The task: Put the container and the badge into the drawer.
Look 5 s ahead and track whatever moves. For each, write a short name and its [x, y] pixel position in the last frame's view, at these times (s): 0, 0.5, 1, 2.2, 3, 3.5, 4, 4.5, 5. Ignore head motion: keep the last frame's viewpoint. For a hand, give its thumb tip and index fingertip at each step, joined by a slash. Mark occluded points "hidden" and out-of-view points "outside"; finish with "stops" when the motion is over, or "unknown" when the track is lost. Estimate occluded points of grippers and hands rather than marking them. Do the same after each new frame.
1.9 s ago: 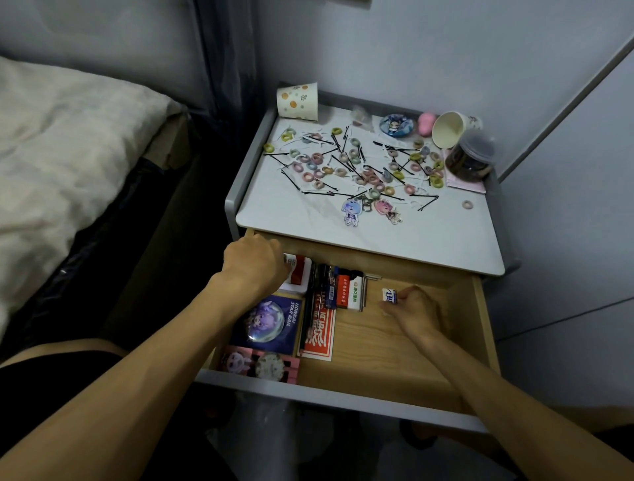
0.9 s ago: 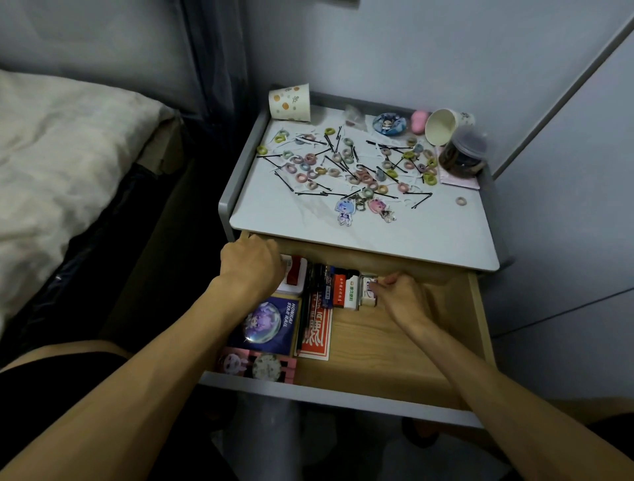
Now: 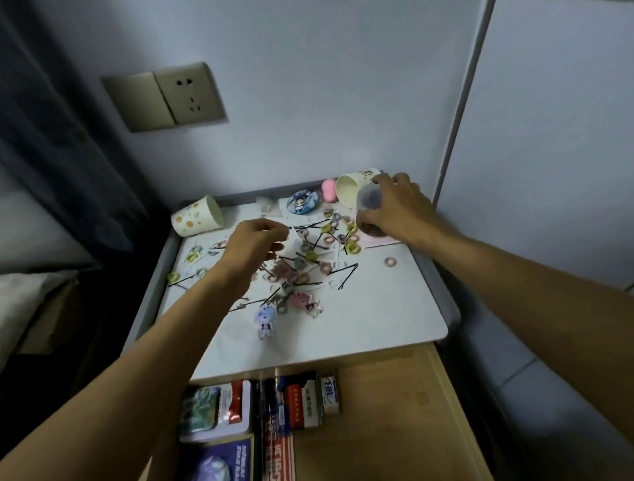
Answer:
round dark plastic container with clear lid: [371, 208] [370, 198] [367, 203] [228, 395] [202, 462] outside stops
round blue anime badge: [303, 201] [309, 196] [307, 198] [132, 366] [130, 410] [162, 431] [181, 474] [187, 480] [187, 480]
left hand: [287, 228]/[290, 230] [314, 201]/[298, 190] [310, 201]/[292, 195] [116, 374]/[143, 366] [120, 418]/[131, 411] [152, 430]/[157, 429] [121, 404]/[128, 403] [141, 406]/[147, 402] [263, 297]/[267, 294]
right hand: [358, 219]/[378, 179] [356, 209]/[380, 170] [350, 220]/[372, 177] [189, 475]/[207, 360] outside/[184, 411] outside/[149, 372] outside/[171, 425] [182, 470]/[190, 402] [358, 253]/[358, 220]

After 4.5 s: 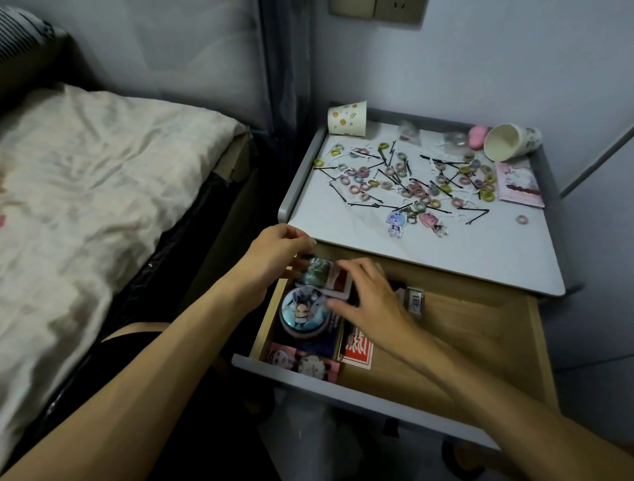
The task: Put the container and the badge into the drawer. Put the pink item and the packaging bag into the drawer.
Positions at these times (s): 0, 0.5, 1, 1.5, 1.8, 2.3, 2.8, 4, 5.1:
pink makeup sponge: [477, 137] [477, 137] [477, 137] [488, 134] [490, 107] [493, 173] [457, 206] [558, 184] [550, 207]
flat pink packet: [519, 183] [519, 183] [522, 177] [532, 171] [532, 170] [496, 219] [459, 240] [547, 200] [543, 221]
blue and pink cartoon keychains: [413, 222] [413, 222] [413, 222] [413, 222] [413, 222] hidden hidden [436, 223] [427, 228]
left hand: [314, 241]/[312, 242] [434, 197]/[434, 197] [481, 136]/[486, 119] [489, 131]/[486, 129] [489, 114]/[495, 107] [495, 192]/[492, 163] [457, 227]/[462, 198] [444, 218]/[429, 211] [440, 226]/[426, 216]
right hand: [323, 299]/[333, 259] [504, 200]/[514, 171] [534, 192]/[522, 179] [548, 173]/[541, 158] [553, 168]/[540, 165] [489, 207]/[501, 201] [455, 201]/[442, 196] [558, 175]/[545, 177] [544, 203]/[534, 200]

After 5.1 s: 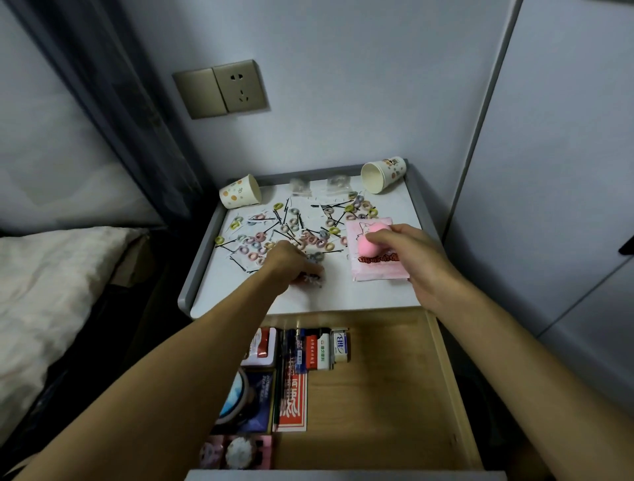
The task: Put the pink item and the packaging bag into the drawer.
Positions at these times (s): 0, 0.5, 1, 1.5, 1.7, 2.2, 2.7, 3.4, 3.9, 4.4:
pink makeup sponge: [372, 241] [376, 365] [397, 350] [395, 348] [395, 347] [394, 345] [403, 342] [414, 338] stops
flat pink packet: [376, 252] [392, 374] [400, 359] [406, 354] [409, 352] [417, 361] stops
blue and pink cartoon keychains: [311, 278] [282, 336] [301, 357] [298, 354] [300, 353] [298, 353] [295, 354] [305, 357] [302, 379] [307, 390]
left hand: [321, 273]/[307, 267] [294, 330]/[291, 318] [315, 356]/[309, 340] [313, 352]/[307, 332] [314, 351]/[309, 330] [313, 351]/[309, 329] [310, 351]/[311, 337] [308, 343]/[314, 336] [308, 349]/[308, 339] [310, 364]/[316, 350]
right hand: [369, 238]/[369, 235] [360, 366]/[363, 355] [383, 359]/[385, 344] [376, 370]/[371, 337] [380, 370]/[374, 337] [391, 362]/[388, 335] [414, 366]/[402, 338] [325, 352]/[326, 344] [301, 380]/[305, 370] [313, 395]/[319, 388]

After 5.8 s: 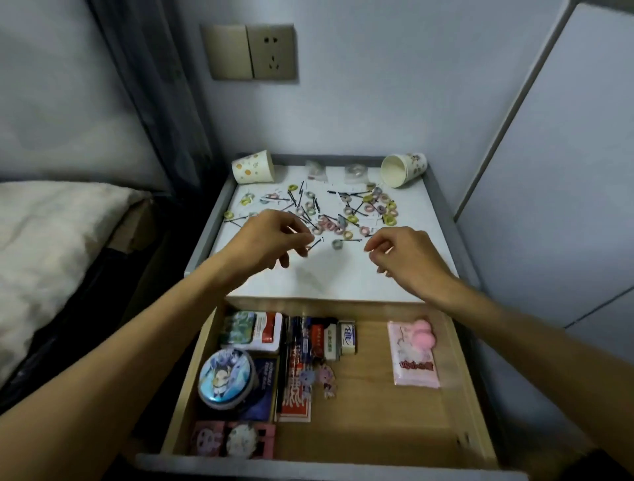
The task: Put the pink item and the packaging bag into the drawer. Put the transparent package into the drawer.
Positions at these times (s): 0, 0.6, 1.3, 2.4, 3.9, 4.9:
small clear plastic bag: [315, 171] [315, 161] [314, 144] [327, 322] [338, 338] [368, 332]
small clear plastic bag: [356, 173] [350, 163] [347, 151] [346, 328] [341, 338] [370, 332]
left hand: [309, 230]/[309, 235] [313, 159]/[313, 151] [308, 144]/[313, 136] [329, 306]/[330, 313] [328, 306]/[325, 322] [328, 314]/[324, 313]
right hand: [374, 249]/[365, 246] [354, 162]/[356, 156] [344, 151]/[350, 134] [356, 332]/[352, 326] [349, 316]/[350, 299] [362, 334]/[367, 326]

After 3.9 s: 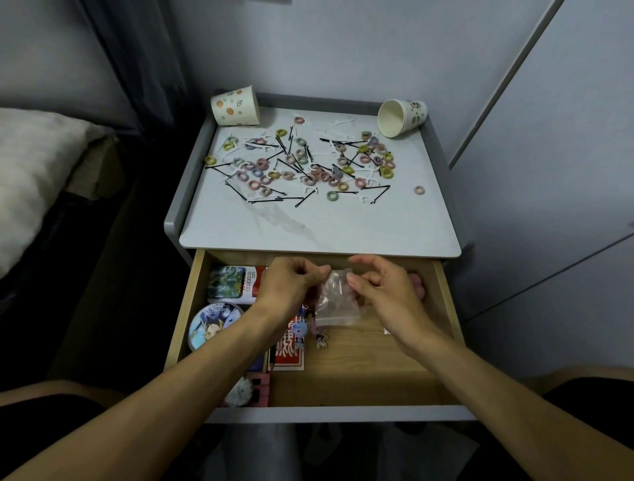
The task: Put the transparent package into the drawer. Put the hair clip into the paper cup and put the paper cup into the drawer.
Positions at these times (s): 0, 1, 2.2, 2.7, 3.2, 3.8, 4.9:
small clear plastic bag: [336, 299] [360, 293] stops
small clear plastic bag: [339, 299] [362, 293] stops
patterned paper cup: [400, 117] [400, 117] [401, 117] [398, 121] [380, 80] [323, 159] [280, 164]
left hand: [326, 266]/[324, 283] [326, 274]/[321, 273] [393, 109]/[388, 117] [405, 110]/[396, 115] [368, 60]/[367, 71] [325, 131]/[314, 144] [303, 144]/[281, 136]
right hand: [349, 277]/[349, 260] [355, 295]/[361, 287] [413, 138]/[406, 93] [399, 132]/[400, 105] [401, 134]/[404, 88] [310, 181]/[319, 135] [377, 193]/[377, 192]

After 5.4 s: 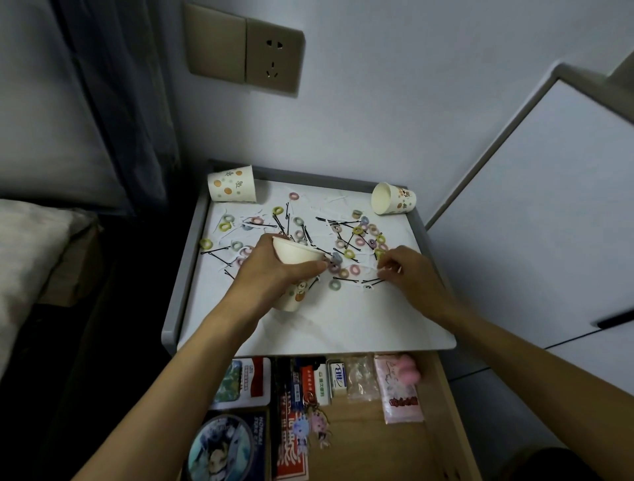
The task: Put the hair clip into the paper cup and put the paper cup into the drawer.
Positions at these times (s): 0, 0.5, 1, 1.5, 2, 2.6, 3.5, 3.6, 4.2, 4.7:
patterned paper cup: [296, 270] [296, 271] [293, 270] [300, 271] [308, 265] [305, 261] stops
few black hair pins: [374, 281] [377, 279] [348, 279] [370, 257] [310, 264] hidden hidden hidden hidden hidden
left hand: [326, 264]/[297, 244] [325, 263]/[296, 243] [324, 264]/[292, 243] [326, 281]/[296, 249] [322, 293]/[304, 233] [330, 285]/[302, 230] stops
right hand: [379, 274]/[379, 267] [380, 274]/[381, 277] [355, 277]/[356, 280] [379, 248]/[371, 249] [320, 258]/[320, 249] [374, 246]/[376, 243] [387, 245]/[385, 242] [385, 246]/[384, 245] [386, 250]/[383, 251] [384, 252]/[385, 252]

